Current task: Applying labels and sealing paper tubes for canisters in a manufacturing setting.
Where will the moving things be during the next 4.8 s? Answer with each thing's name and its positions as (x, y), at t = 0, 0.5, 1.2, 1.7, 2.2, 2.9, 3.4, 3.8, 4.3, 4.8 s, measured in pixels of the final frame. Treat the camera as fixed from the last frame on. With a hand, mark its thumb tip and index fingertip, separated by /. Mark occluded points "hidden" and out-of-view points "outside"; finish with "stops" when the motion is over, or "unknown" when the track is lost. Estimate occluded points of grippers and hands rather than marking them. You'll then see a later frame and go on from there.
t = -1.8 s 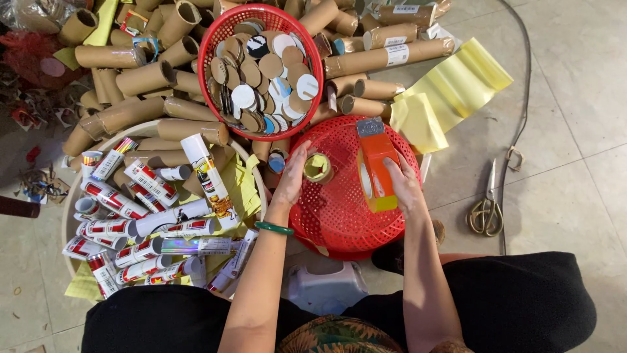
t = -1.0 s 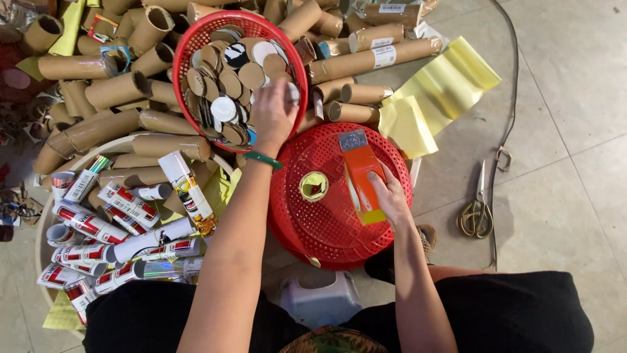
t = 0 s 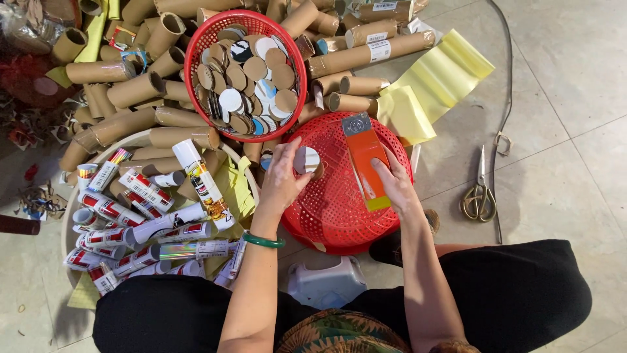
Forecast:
orange tape dispenser: (367, 162) (369, 156) (342, 197) (380, 205) (353, 194) (358, 196) (351, 179) (365, 170) (353, 191) (347, 192)
cardboard tube with yellow paper inside: (312, 169) (309, 170) (296, 171) (296, 171) (296, 171) (307, 172) (303, 168) (303, 170) (305, 172) (307, 174)
left hand: (311, 175)/(299, 136) (313, 176)/(293, 136) (299, 163)/(307, 163) (256, 141)/(260, 146) (296, 160)/(293, 160) (321, 190)/(313, 147) (311, 175)/(300, 141) (313, 178)/(295, 138) (304, 160)/(308, 150) (308, 157)/(313, 157)
right hand: (374, 160)/(374, 144) (379, 161)/(379, 139) (355, 220)/(347, 177) (389, 219)/(379, 185) (355, 204)/(357, 174) (357, 204)/(360, 175) (350, 195)/(366, 162) (374, 183)/(377, 155) (370, 212)/(362, 172) (362, 210)/(355, 171)

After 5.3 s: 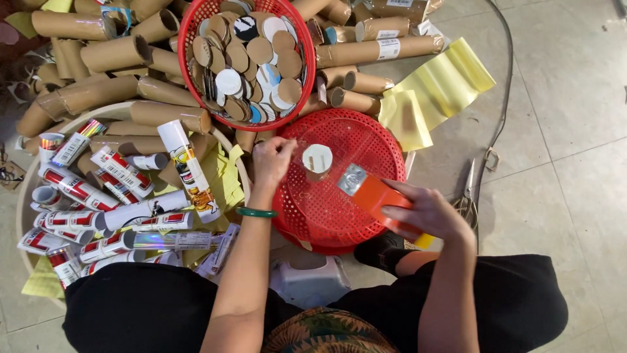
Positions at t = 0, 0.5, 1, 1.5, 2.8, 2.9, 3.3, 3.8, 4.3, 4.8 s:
orange tape dispenser: (382, 201) (371, 199) (375, 193) (375, 167) (383, 160) (387, 160) (377, 163) stops
cardboard tube with yellow paper inside: (316, 170) (328, 170) (317, 143) (324, 171) (298, 140) (304, 146) (309, 160) (320, 167) (327, 205) (321, 201)
white cardboard disc: (316, 158) (331, 164) (316, 130) hidden hidden hidden hidden hidden hidden hidden
left hand: (296, 139)/(294, 145) (347, 165)/(328, 144) (333, 155)/(303, 133) (307, 153)/(325, 154) (320, 154)/(296, 127) (321, 161)/(302, 132) (322, 176)/(307, 146) (329, 186)/(313, 153) (325, 214)/(328, 177) (325, 213)/(321, 174)
right hand: (386, 212)/(386, 181) (364, 214)/(376, 176) (366, 210)/(385, 176) (377, 176)/(382, 152) (385, 168)/(395, 143) (387, 168)/(397, 142) (378, 171)/(390, 147) stops

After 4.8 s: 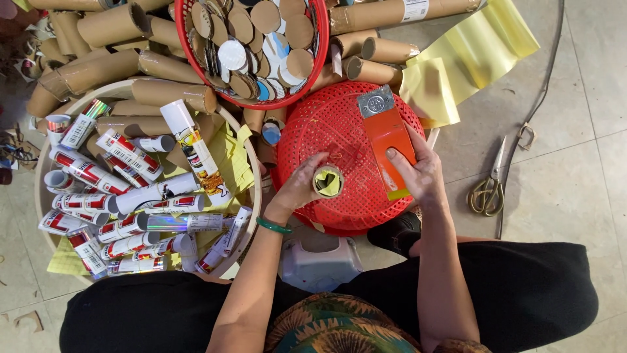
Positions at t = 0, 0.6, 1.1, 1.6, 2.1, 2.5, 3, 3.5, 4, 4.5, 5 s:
orange tape dispenser: (388, 141) (385, 138) (376, 128) (364, 114) (361, 123) (356, 117) (356, 121) (349, 123) (359, 124) (361, 125) (362, 130)
cardboard tube with yellow paper inside: (327, 181) (321, 160) (305, 151) (313, 140) (307, 144) (309, 151) (309, 139) (307, 123) (294, 96) (309, 112) (304, 140)
left hand: (331, 194)/(327, 153) (329, 171)/(321, 142) (314, 169)/(304, 131) (317, 161)/(299, 134) (315, 162)/(291, 131) (306, 160)/(293, 137) (304, 157)/(286, 132) (314, 136)/(295, 108) (308, 113)/(283, 89) (319, 130)/(297, 96) (318, 154)/(297, 127)
right hand: (389, 152)/(401, 125) (386, 150)/(397, 122) (377, 140)/(390, 112) (364, 126)/(375, 97) (362, 134)/(373, 106) (356, 128)/(366, 100) (356, 130)/(366, 102) (351, 136)/(363, 105) (360, 134)/(374, 106) (360, 132)/(372, 105) (362, 136)/(374, 111)

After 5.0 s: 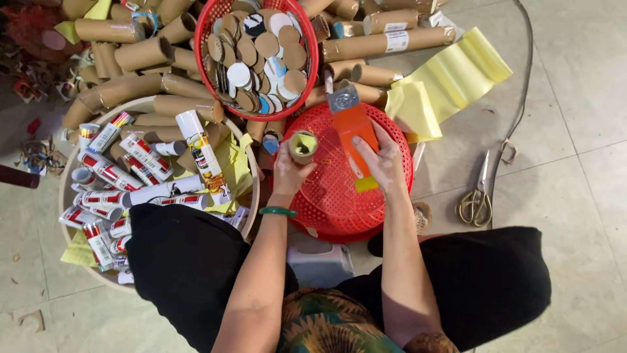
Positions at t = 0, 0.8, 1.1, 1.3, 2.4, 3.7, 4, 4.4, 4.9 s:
orange tape dispenser: (355, 135) (365, 112) (346, 115) (337, 122) (339, 124) (333, 110) stops
cardboard tube with yellow paper inside: (303, 147) (312, 138) (313, 144) (309, 146) (308, 143) (312, 144) stops
brown cardboard disc: (295, 81) (295, 81) (295, 81) (295, 81) (295, 81) (295, 81) (301, 75) (296, 71) (312, 135)
left hand: (316, 161)/(297, 136) (320, 158)/(310, 129) (318, 158)/(302, 132) (314, 159)/(299, 134) (313, 157)/(296, 123) (279, 141)/(288, 125) (300, 88)/(286, 74) (290, 74)/(286, 77) (303, 128)/(299, 129)
right hand: (354, 140)/(365, 118) (363, 121)/(379, 92) (348, 121)/(356, 95) (340, 128)/(348, 105) (342, 133)/(354, 108) (324, 137)/(350, 98) stops

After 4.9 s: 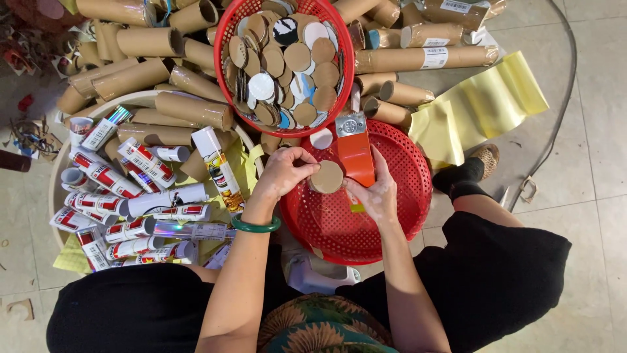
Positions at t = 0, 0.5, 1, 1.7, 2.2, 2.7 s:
orange tape dispenser: (356, 155) (372, 157) (375, 174) (373, 189) stops
left hand: (317, 168)/(313, 167) (320, 169)/(310, 165) (315, 153)/(308, 153) (334, 145)/(339, 149) (339, 144)/(349, 147) (344, 144)/(341, 152)
right hand: (341, 181)/(371, 145) (360, 177)/(385, 145) (371, 205)/(390, 158) (379, 216)/(387, 172) stops

